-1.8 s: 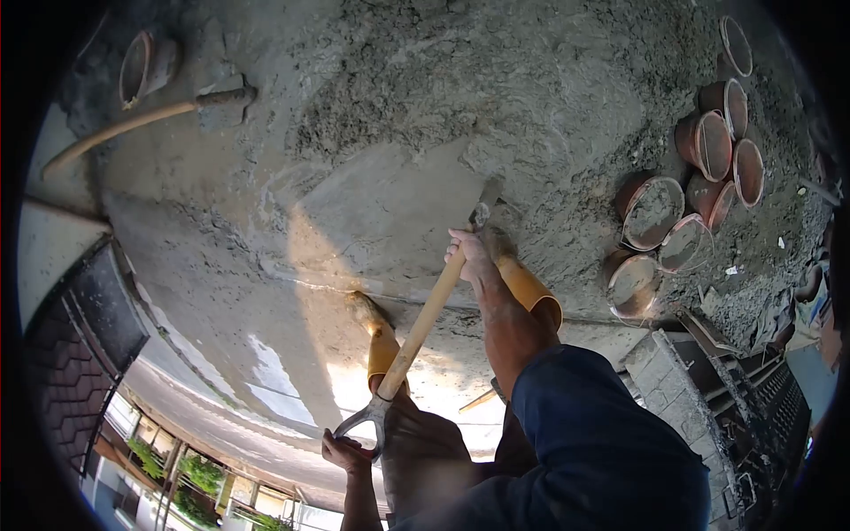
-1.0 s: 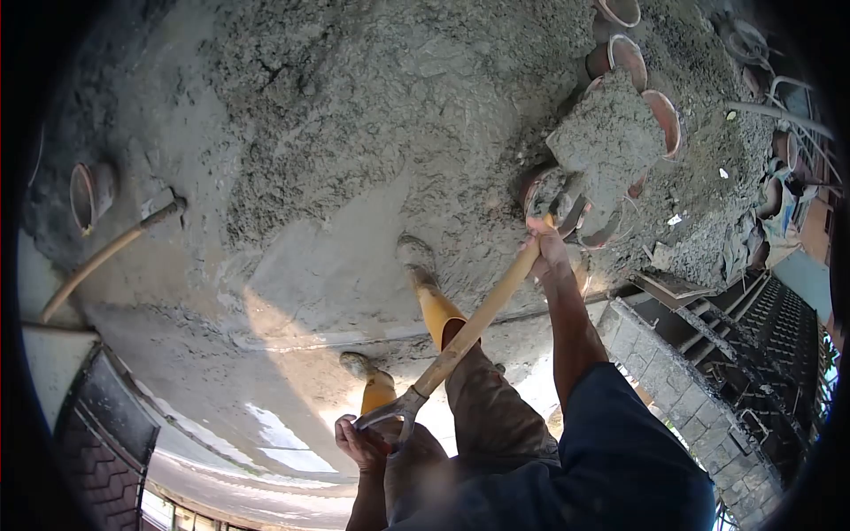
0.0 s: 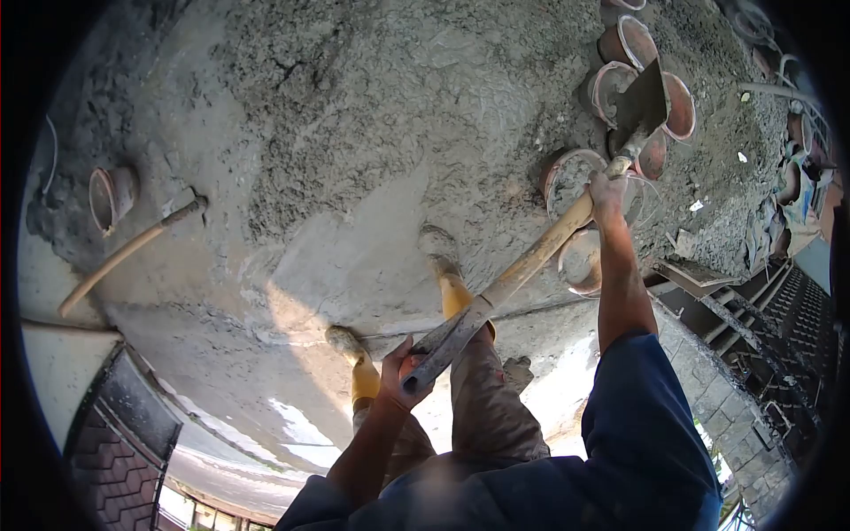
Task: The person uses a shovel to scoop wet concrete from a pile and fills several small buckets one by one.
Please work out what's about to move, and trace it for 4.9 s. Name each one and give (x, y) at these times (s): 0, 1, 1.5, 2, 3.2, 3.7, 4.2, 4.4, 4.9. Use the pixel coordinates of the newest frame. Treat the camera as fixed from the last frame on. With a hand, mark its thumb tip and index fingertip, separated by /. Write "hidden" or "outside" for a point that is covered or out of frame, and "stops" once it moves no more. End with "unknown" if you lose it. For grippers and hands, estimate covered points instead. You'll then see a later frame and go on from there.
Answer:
wooden-shafted shovel with D-grip: (564, 228) (320, 328) (374, 312) (582, 288) (432, 335) (345, 379) (374, 330) (412, 325) (599, 266)
left hand: (404, 342)/(421, 348) (272, 456)/(282, 462) (269, 450)/(284, 454) (396, 400)/(391, 397) (306, 425)/(318, 429) (281, 493)/(286, 496) (276, 445)/(280, 447) (278, 455)/(285, 455) (431, 373)/(426, 369)
right hand: (587, 173)/(593, 174) (312, 296)/(321, 301) (367, 282)/(377, 287) (595, 246)/(597, 252) (451, 281)/(454, 293) (337, 353)/(345, 360) (373, 299)/(380, 306) (421, 287)/(428, 294) (609, 229)/(610, 236)

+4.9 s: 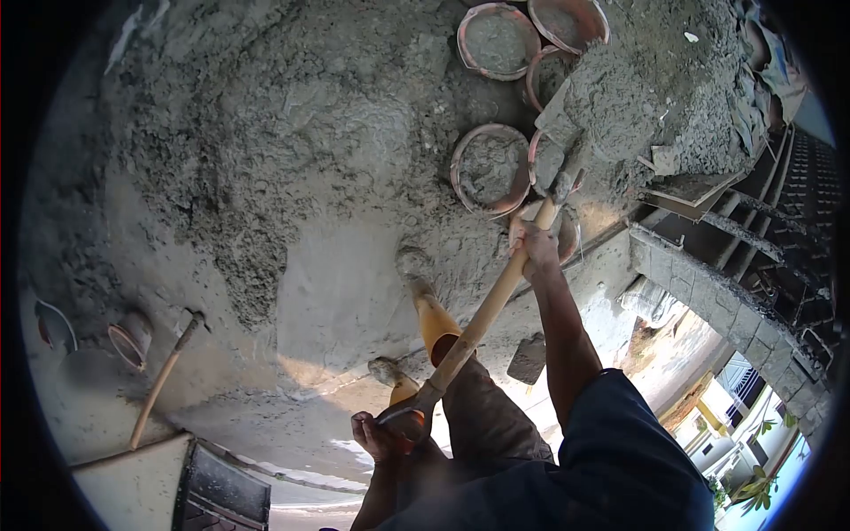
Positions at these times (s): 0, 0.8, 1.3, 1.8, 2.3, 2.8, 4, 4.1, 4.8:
wooden-shafted shovel with D-grip: (513, 272) (518, 268) (483, 256) (354, 380) (293, 480) (320, 523) outside outside outside
left hand: (375, 421)/(372, 418) (370, 433)/(378, 438) (416, 418)/(427, 424) (273, 449)/(284, 452) outside outside outside outside outside
right hand: (517, 221)/(522, 228) (526, 211)/(531, 213) (487, 182)/(500, 178) (362, 330)/(373, 330) (301, 417)/(303, 420) (414, 469)/(416, 465) (404, 498)/(406, 493) (404, 493)/(405, 491) (410, 485)/(413, 485)

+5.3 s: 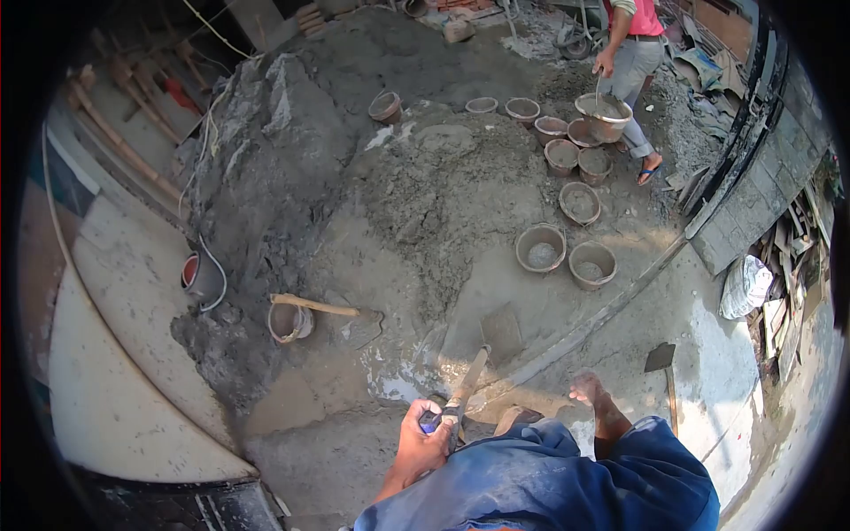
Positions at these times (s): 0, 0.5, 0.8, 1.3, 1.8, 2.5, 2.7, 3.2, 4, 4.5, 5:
wooden-shafted shovel with D-grip: (470, 378) (475, 357) (490, 351) (509, 353) (513, 349) (496, 353) (497, 346) (479, 334) (408, 420) (368, 446) (435, 329)
left hand: (454, 420)/(440, 415) (468, 417)/(460, 407) (491, 425)/(485, 410) (511, 429)/(507, 411) (513, 426)/(508, 410) (498, 402)/(487, 394) (499, 397)/(487, 388) (476, 401)/(462, 396) (320, 485)/(329, 495) (286, 513)/(299, 521) (370, 414)/(381, 417)
right hand: (569, 385)/(569, 385) (559, 388)/(560, 390) (561, 389)/(560, 392) (576, 408)/(576, 407) (571, 397)/(570, 399) (569, 391)/(566, 390) (567, 395)/(565, 393) (499, 374)/(494, 386) (426, 406)/(428, 413) (362, 428)/(368, 432) (432, 318)/(436, 319)

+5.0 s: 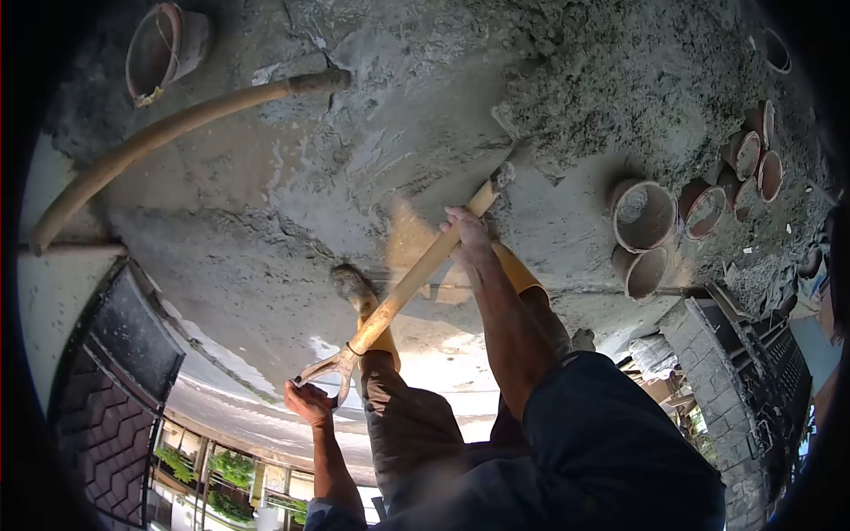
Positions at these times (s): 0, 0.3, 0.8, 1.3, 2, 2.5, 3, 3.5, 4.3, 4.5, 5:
wooden-shafted shovel with D-grip: (444, 247) (537, 268) (542, 294) (330, 337) (491, 256) (588, 261) (489, 313) (406, 309) (612, 257) (634, 263) (546, 314)
left hand: (286, 381)/(302, 386) (375, 347)/(386, 363) (372, 342)/(375, 361) (252, 461)/(268, 470) (354, 413)/(372, 418) (454, 365)/(452, 384) (346, 397)/(360, 409) (316, 467)/(333, 475) (459, 366)/(468, 383) (491, 397)/(492, 412) (376, 412)/(389, 423)
right hand: (448, 206)/(455, 211) (555, 224)/(562, 230) (565, 259)/(570, 263) (316, 320)/(325, 324) (493, 215)/(501, 219) (607, 223)/(622, 223) (506, 261)/(511, 269) (401, 272)/(411, 276) (635, 218)/(640, 223) (655, 219)/(661, 223) (582, 265)/(583, 271)

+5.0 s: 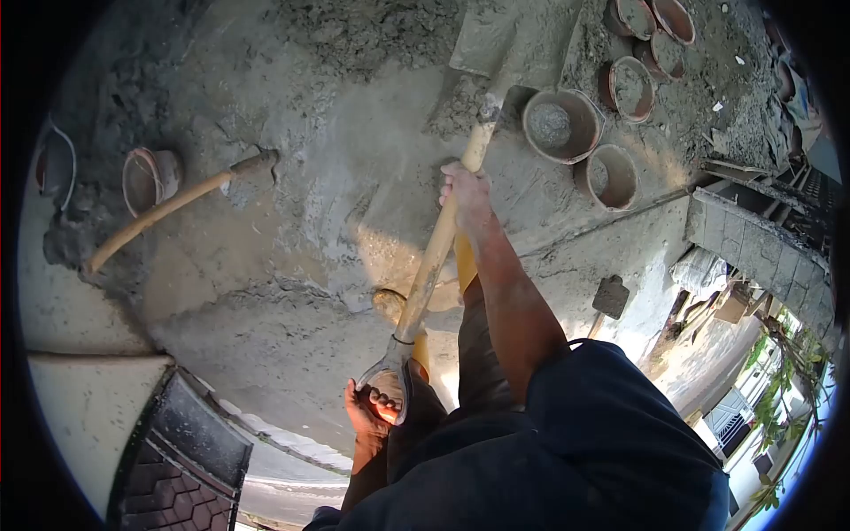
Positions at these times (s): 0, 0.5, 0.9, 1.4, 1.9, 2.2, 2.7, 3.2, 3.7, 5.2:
wooden-shafted shovel with D-grip: (445, 228) (380, 340) (433, 161) (418, 122) (404, 144) (456, 116) (441, 105) (454, 126) (257, 87) (60, 310)
left hand: (348, 384)/(365, 395) (319, 484)/(337, 490) (330, 315)/(349, 327) (261, 285)/(274, 304) (252, 284)/(258, 292) (302, 265)/(304, 282) (297, 295)/(296, 317) (241, 369)/(253, 392) unknown
right hand: (446, 170)/(452, 175) (365, 319)/(375, 321) (426, 137)/(434, 139) (416, 100)/(422, 105) (411, 115)/(416, 117) (455, 77)/(460, 77) (442, 54)/(449, 55) (458, 86)/(464, 90) (319, 81)/(316, 98) (250, 236)/(261, 232)

